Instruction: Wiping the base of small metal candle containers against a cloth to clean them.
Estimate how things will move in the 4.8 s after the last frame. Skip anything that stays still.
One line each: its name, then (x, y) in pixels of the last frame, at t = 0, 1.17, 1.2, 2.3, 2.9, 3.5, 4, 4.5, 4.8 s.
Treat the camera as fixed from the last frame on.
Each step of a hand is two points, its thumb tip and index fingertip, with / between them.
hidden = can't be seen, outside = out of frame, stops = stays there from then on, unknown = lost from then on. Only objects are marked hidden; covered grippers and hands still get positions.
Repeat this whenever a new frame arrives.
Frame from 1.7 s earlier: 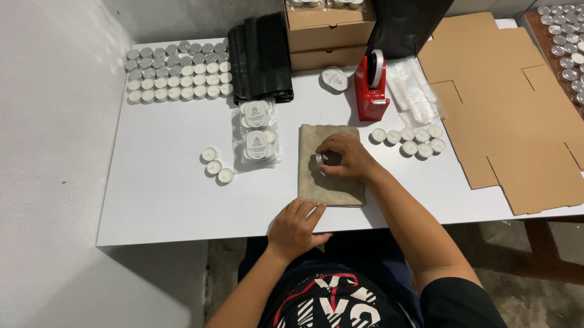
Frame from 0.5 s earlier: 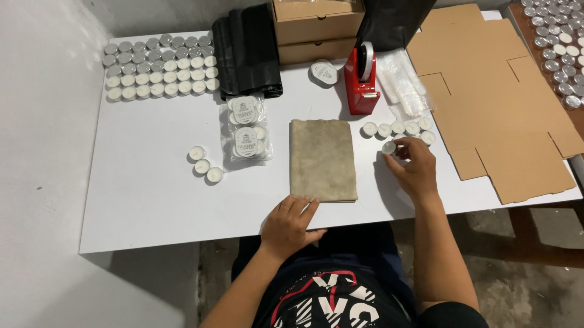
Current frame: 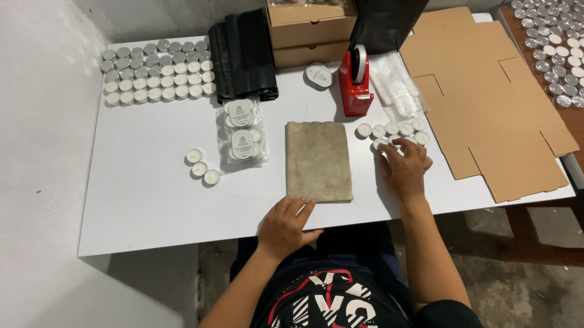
white tealight candle in metal cup: (211, 178) (293, 192) (300, 191) (315, 162) (308, 145) (304, 133) (295, 137) (293, 150) (295, 128)
left hand: (320, 228)/(312, 202) (294, 197)/(294, 188) (301, 196)/(301, 186) (326, 229)/(318, 204) stops
right hand: (384, 156)/(382, 149) (385, 155)/(389, 146) (385, 155)/(390, 146) (315, 171)/(310, 155) (307, 154)/(304, 140) (303, 142)/(300, 127) (296, 146)/(292, 132) (292, 157)/(288, 143) (294, 138)/(292, 123)

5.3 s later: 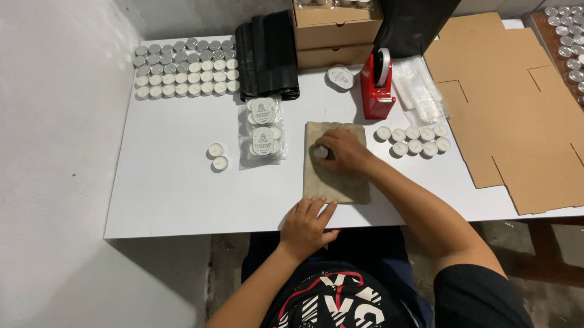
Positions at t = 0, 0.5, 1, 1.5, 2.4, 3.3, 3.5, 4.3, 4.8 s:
white tealight candle in metal cup: (320, 152) (325, 182) (337, 131) (343, 141) (349, 193) (341, 147) (345, 126) (333, 148) (331, 149)
left hand: (340, 227)/(334, 203) (341, 227)/(329, 209) (341, 227)/(334, 202) (339, 228)/(338, 201) (330, 190)/(335, 177) (349, 199)/(345, 183) (349, 200)/(351, 177) (348, 200)/(345, 182) (346, 200)/(338, 181)
right hand: (321, 161)/(317, 145) (326, 193)/(319, 177) (336, 140)/(333, 124) (342, 151)/(339, 135) (348, 200)/(346, 185) (342, 157)/(337, 142) (346, 134)/(342, 122) (332, 155)/(334, 139) (329, 157)/(332, 142)

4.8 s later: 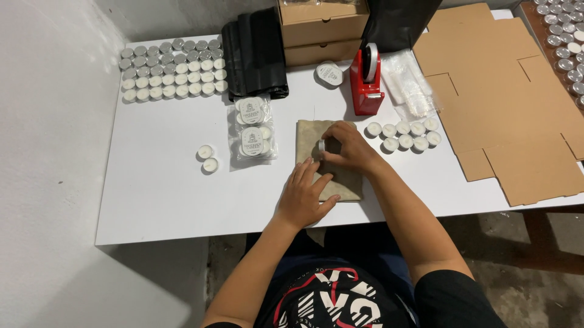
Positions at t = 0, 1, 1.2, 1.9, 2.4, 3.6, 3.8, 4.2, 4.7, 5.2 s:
right hand: (320, 153)/(323, 138) (325, 141)/(322, 135) (321, 151)/(323, 136) (321, 153)/(322, 141) (321, 152)/(322, 140) (319, 157)/(323, 145) (324, 140)/(322, 133) (325, 145)/(324, 130) (320, 152)/(321, 137) (320, 155)/(318, 140)

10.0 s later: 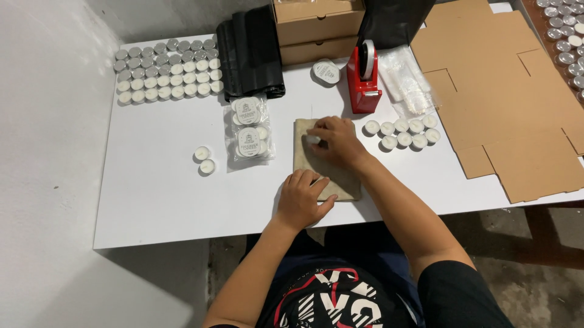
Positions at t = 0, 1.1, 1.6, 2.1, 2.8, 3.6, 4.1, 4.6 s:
white tealight candle in metal cup: (313, 138) (319, 153) (317, 155) (316, 157) (328, 126) (342, 133) (341, 142) (330, 136)
right hand: (313, 147)/(309, 134) (319, 159)/(311, 149) (317, 162)/(308, 151) (317, 166)/(309, 153) (325, 133)/(322, 121) (352, 126)/(333, 122) (352, 146)/(339, 131) (338, 132)/(327, 127)

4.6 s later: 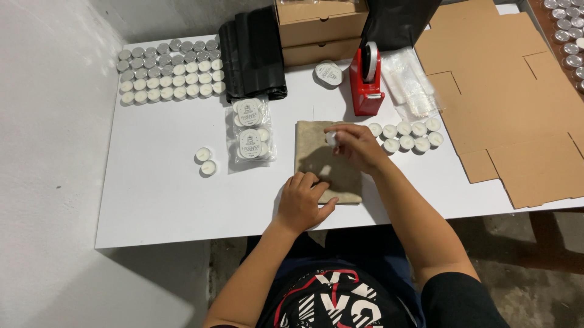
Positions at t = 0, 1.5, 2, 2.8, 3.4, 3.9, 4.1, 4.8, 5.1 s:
white tealight candle in metal cup: (331, 138) (318, 148) stops
right hand: (339, 134)/(328, 129) (317, 158)/(312, 139) (317, 160)/(311, 140) (318, 161)/(312, 142) (312, 157)/(312, 135) (316, 157)/(313, 137) (316, 160)/(311, 139) (317, 159)/(311, 141) (312, 157)/(310, 138)

